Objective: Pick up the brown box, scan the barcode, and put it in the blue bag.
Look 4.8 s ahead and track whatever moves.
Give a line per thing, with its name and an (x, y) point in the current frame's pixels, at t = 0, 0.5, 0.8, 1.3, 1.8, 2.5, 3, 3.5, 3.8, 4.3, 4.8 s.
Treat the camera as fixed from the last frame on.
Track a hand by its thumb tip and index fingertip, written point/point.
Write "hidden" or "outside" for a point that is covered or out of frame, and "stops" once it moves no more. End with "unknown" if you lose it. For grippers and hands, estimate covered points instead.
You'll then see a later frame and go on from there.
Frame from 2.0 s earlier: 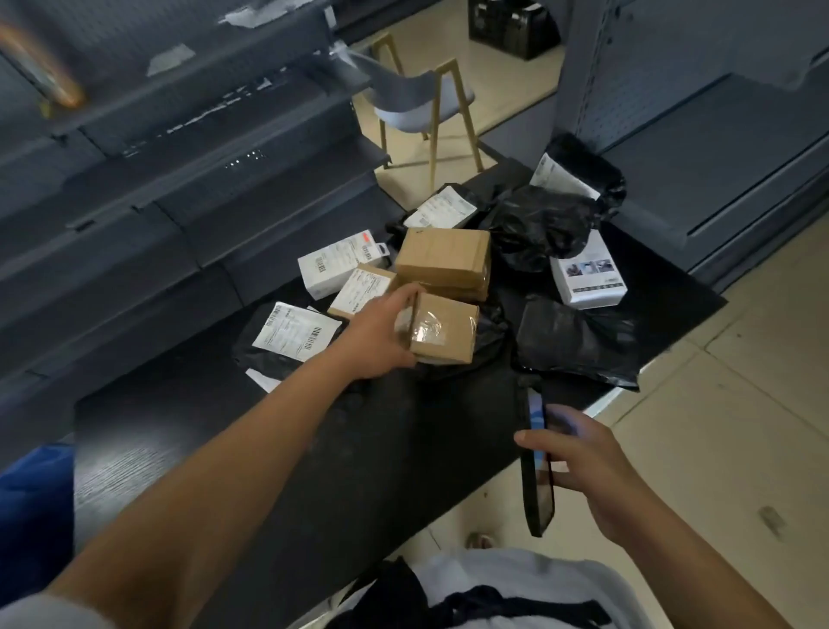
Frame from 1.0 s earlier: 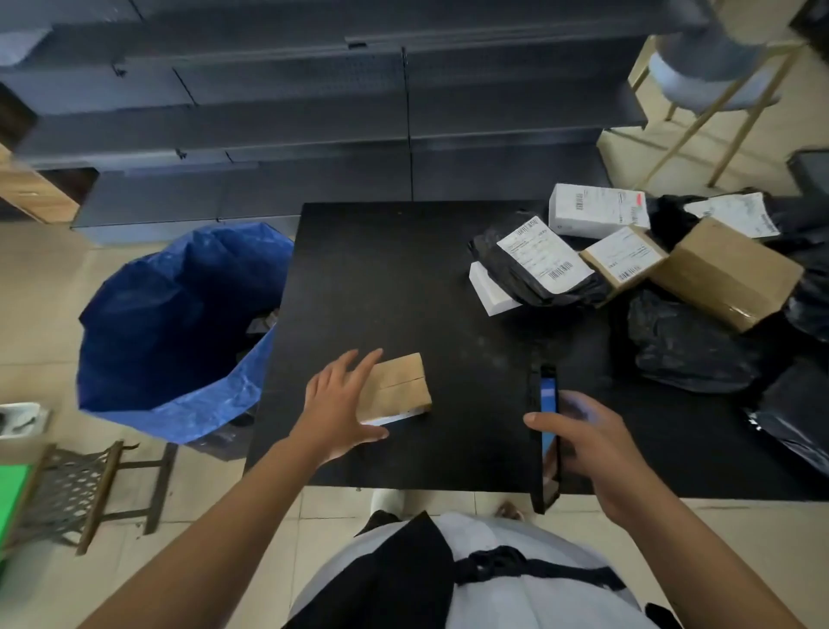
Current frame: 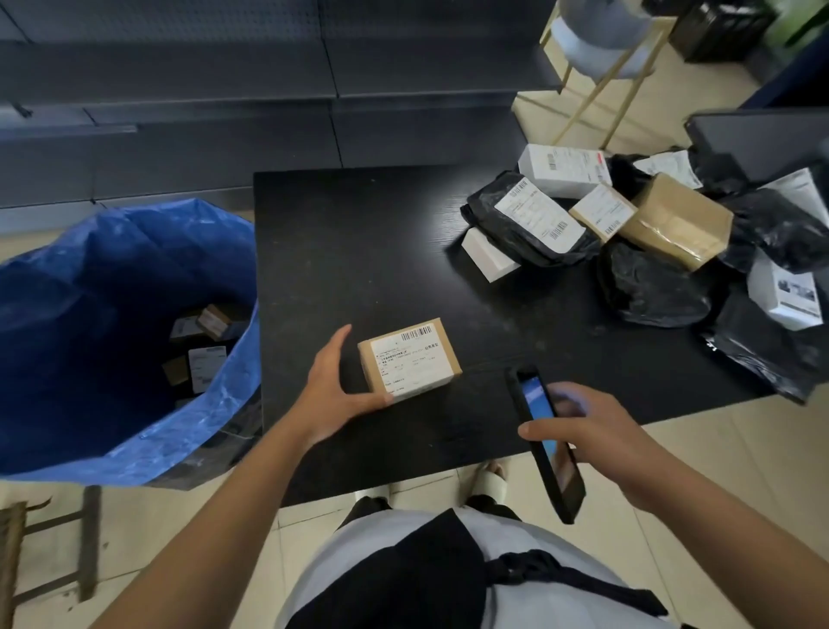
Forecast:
black handheld scanner: (547, 444) (500, 381) (510, 377) (519, 378) (478, 391) (409, 399) (535, 392) (720, 374) (776, 366) (800, 356) (731, 304)
small brown cardboard box: (409, 361) (404, 359) (404, 360) (409, 364) (405, 370) (102, 367) hidden hidden hidden hidden hidden
small brown cardboard box: (602, 213) (602, 213) (602, 213) (602, 213) (602, 213) (602, 213) (602, 213) (602, 213) (606, 221) (586, 220) (521, 261)
left hand: (391, 398)/(351, 327) (401, 396)/(368, 335) (399, 398)/(368, 336) (399, 400)/(374, 338) (390, 414)/(364, 340) (118, 396)/(11, 370) (354, 374)/(361, 355) (606, 325)/(622, 315) (632, 238)/(615, 205) (621, 227)/(604, 180) (579, 257)/(517, 237)
right hand: (515, 432)/(524, 404) (459, 397)/(488, 365) (470, 395)/(495, 359) (470, 390)/(502, 365) (447, 400)/(467, 392) (385, 400)/(391, 359) (526, 376)/(513, 360) (737, 355)/(683, 340) (796, 340)/(737, 332) (814, 330)/(763, 322) (749, 285)/(699, 268)

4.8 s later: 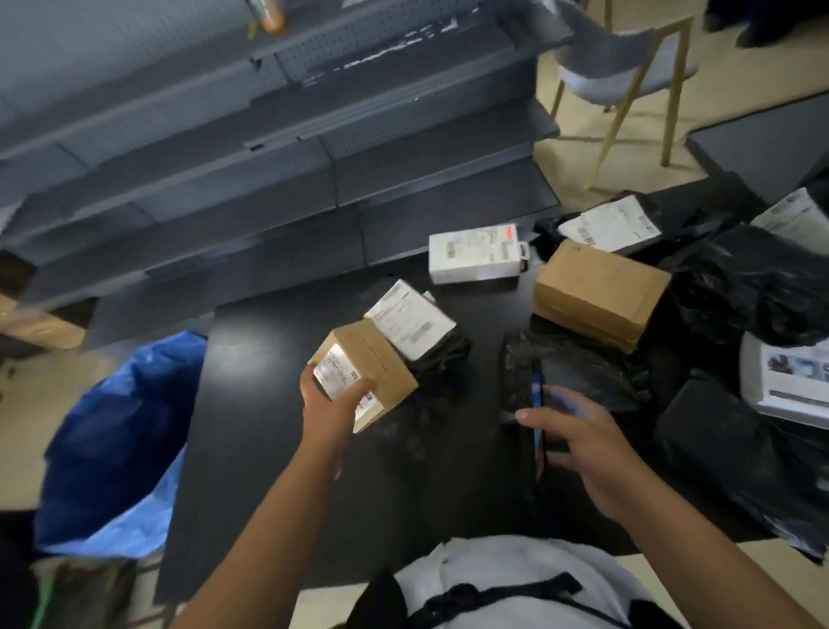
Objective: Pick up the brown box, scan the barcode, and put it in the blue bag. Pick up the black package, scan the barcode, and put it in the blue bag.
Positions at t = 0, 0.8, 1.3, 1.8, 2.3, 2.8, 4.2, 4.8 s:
black handheld scanner: (535, 431) (457, 466) (438, 489) (376, 517) (323, 542) (292, 538) (219, 513) (393, 538)
small brown cardboard box: (363, 374) (336, 487) (336, 482) (337, 468) (345, 464) (346, 463) (135, 477) hidden
left hand: (373, 378)/(325, 360) (310, 516)/(281, 453) (299, 485)/(307, 473) (298, 490)/(283, 445) (304, 508)/(293, 447) (304, 508)/(294, 450) (121, 509)/(116, 488) (361, 431)/(364, 409)
right hand: (512, 416)/(531, 375) (436, 459)/(442, 432) (412, 476)/(430, 447) (336, 502)/(381, 468) (295, 540)/(330, 511) (274, 535)/(292, 509) (182, 512)/(221, 496) (368, 508)/(390, 503)

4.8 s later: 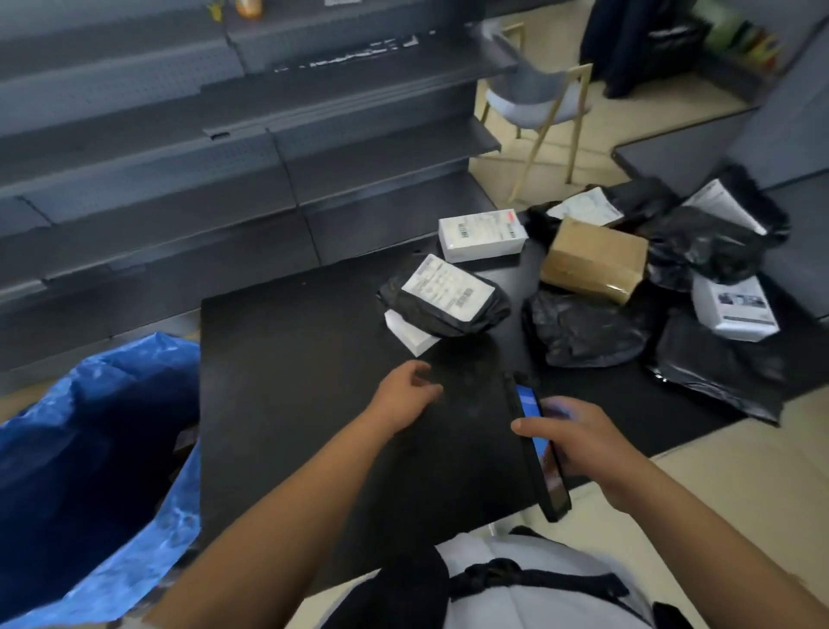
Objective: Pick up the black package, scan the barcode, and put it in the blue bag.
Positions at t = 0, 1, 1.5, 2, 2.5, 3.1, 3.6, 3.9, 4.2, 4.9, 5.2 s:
black handheld scanner: (538, 447) (626, 391) (549, 419) (535, 433) (505, 469) (468, 494) (462, 500) (466, 495) (471, 493) (497, 429) (466, 434)
black package with white label: (444, 296) (431, 326) (383, 446) (379, 453) (371, 451) (368, 451) (368, 451) (366, 451) (362, 458) (363, 450) (368, 463)
left hand: (439, 387)/(429, 371) (446, 358)/(440, 358) (394, 482)/(370, 498) (340, 494)/(289, 491) (386, 481)/(353, 433) (389, 486)/(365, 436) (386, 486)/(366, 435) (384, 490)/(366, 436) (347, 473)/(346, 437) (404, 457)/(341, 435) (402, 476)/(340, 447)
right hand: (512, 426)/(518, 425) (603, 374)/(596, 366) (528, 414)/(518, 406) (511, 426)/(505, 422) (470, 475)/(477, 451) (431, 508)/(450, 474) (423, 512)/(446, 480) (425, 507)/(451, 477) (434, 497)/(463, 484) (473, 424)/(461, 410) (445, 433)/(433, 415)

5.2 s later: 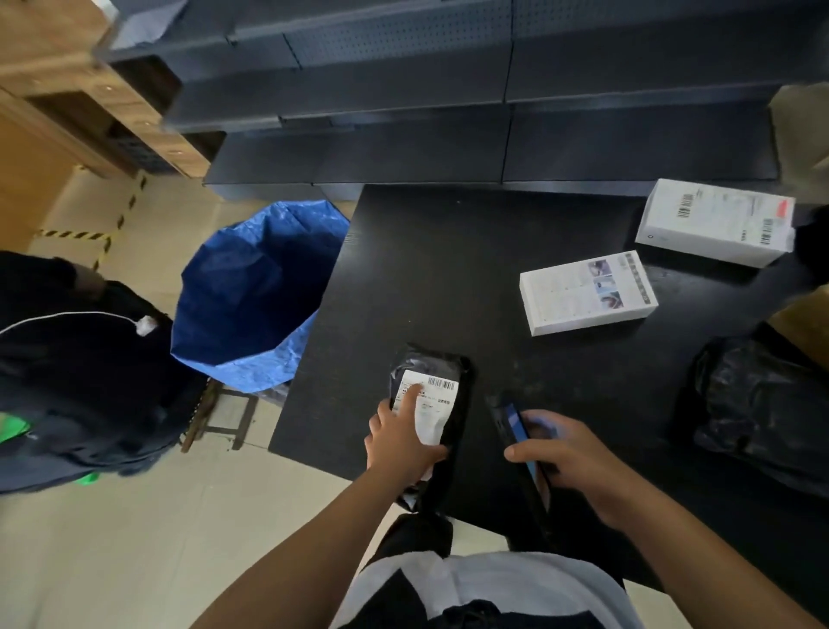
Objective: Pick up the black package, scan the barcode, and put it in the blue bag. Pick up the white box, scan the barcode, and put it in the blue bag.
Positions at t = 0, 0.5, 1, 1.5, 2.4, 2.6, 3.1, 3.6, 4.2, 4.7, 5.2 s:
black handheld scanner: (523, 462) (410, 430) (317, 414) (394, 427) (662, 482) (648, 462) (592, 438) (589, 460) (611, 483) (595, 487) (532, 489)
black package with white label: (427, 412) (312, 379) (208, 284) hidden hidden hidden hidden hidden hidden hidden hidden
white product box: (587, 293) (587, 293) (587, 293) (587, 293) (586, 297) (553, 324) (476, 358) (476, 354) (475, 398) (454, 398) (435, 386)
left hand: (451, 444)/(411, 383) (334, 398)/(304, 348) (230, 292)/(201, 266) (341, 372)/(344, 361) (552, 338)/(565, 274) (530, 367)/(528, 299) (462, 401)/(461, 373) (491, 385)/(461, 339) (472, 413)/(459, 360) (433, 407)/(477, 363) (404, 378)/(395, 331)
right hand: (500, 447)/(501, 418) (377, 417)/(411, 386) (276, 405)/(348, 368) (361, 409)/(424, 374) (645, 450)/(682, 428) (632, 430)/(665, 408) (578, 413)/(606, 389) (572, 436)/(596, 412) (592, 456)/(620, 436) (575, 459)/(607, 437) (502, 470)/(543, 445)

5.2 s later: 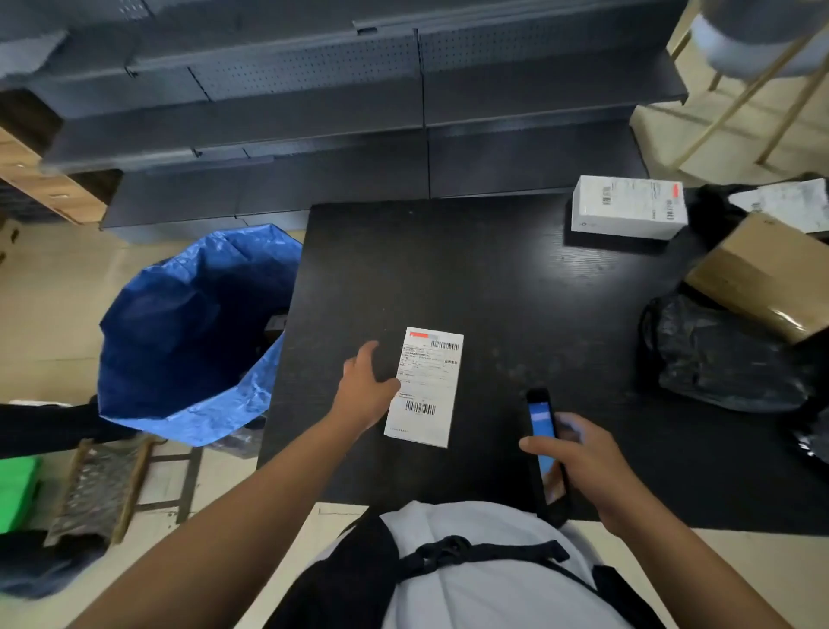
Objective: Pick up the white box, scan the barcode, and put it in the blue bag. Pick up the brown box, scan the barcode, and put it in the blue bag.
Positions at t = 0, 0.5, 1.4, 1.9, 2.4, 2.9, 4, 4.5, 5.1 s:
black handheld scanner: (545, 457) (494, 455) (510, 492) (520, 458) (475, 400) (529, 398) (826, 500) (751, 450) (559, 419)
white product box: (425, 386) (384, 391) (388, 394) (412, 375) (226, 328) hidden hidden hidden hidden
large brown cardboard box: (762, 275) (762, 275) (762, 275) (762, 275) (762, 275) (762, 275) (771, 280) (681, 307) (426, 381)
left hand: (396, 382)/(378, 339) (399, 411)/(402, 371) (401, 402)/(420, 362) (451, 431)/(424, 355) (247, 345)/(185, 303) (390, 377)/(401, 363) (764, 301)/outside (710, 330)/(699, 229) (427, 367)/(413, 358)
right hand: (517, 444)/(542, 416) (458, 464)/(497, 441) (475, 475)/(516, 471) (493, 430)/(507, 420) (455, 390)/(462, 371) (512, 377)/(513, 362) (814, 474)/(822, 465) (749, 417)/(751, 412) (543, 393)/(561, 380)

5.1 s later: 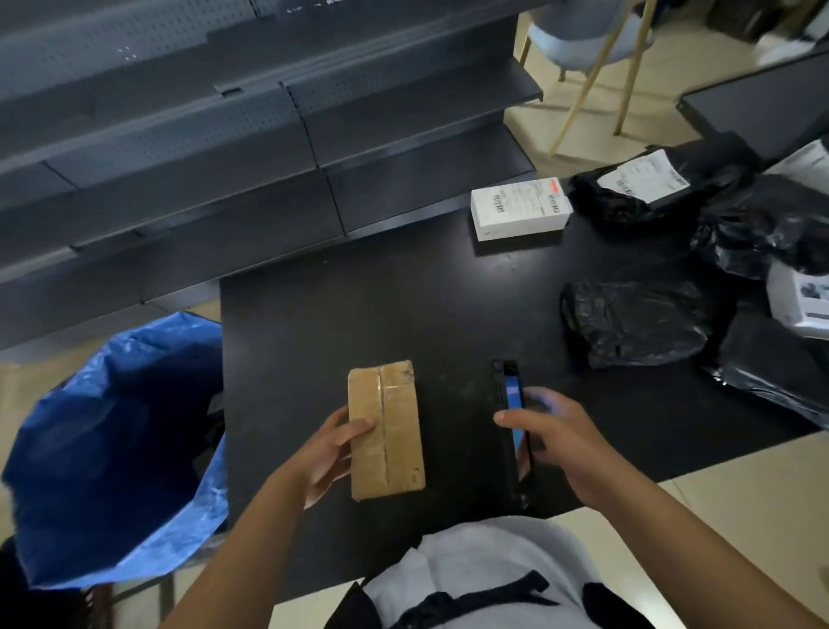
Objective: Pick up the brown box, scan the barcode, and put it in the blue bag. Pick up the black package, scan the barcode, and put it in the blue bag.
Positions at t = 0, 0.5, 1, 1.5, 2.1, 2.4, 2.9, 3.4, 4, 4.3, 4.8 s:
black handheld scanner: (513, 433) (495, 474) (469, 496) (469, 515) (465, 498) (468, 483) (491, 436) (409, 450) (441, 489) (551, 521) (736, 509)
large brown cardboard box: (385, 429) (380, 424) (388, 428) (395, 426) (399, 423) (401, 421) (390, 411) (200, 478) (164, 468) (164, 468) hidden
left hand: (379, 421)/(365, 411) (418, 439)/(375, 375) (357, 447)/(331, 410) (364, 446)/(340, 403) (366, 444)/(340, 403) (368, 444)/(340, 406) (434, 429)/(360, 388) (222, 488)/(141, 478) (342, 480)/(346, 464) (466, 468)/(475, 451) (598, 383)/(624, 331)
right hand: (492, 416)/(506, 393) (466, 456)/(496, 418) (443, 476)/(467, 442) (424, 522)/(456, 489) (430, 520)/(454, 483) (438, 498)/(465, 463) (457, 435)/(461, 396) (390, 458)/(382, 420) (410, 486)/(424, 438) (536, 513)/(549, 456) (720, 479)/(737, 450)

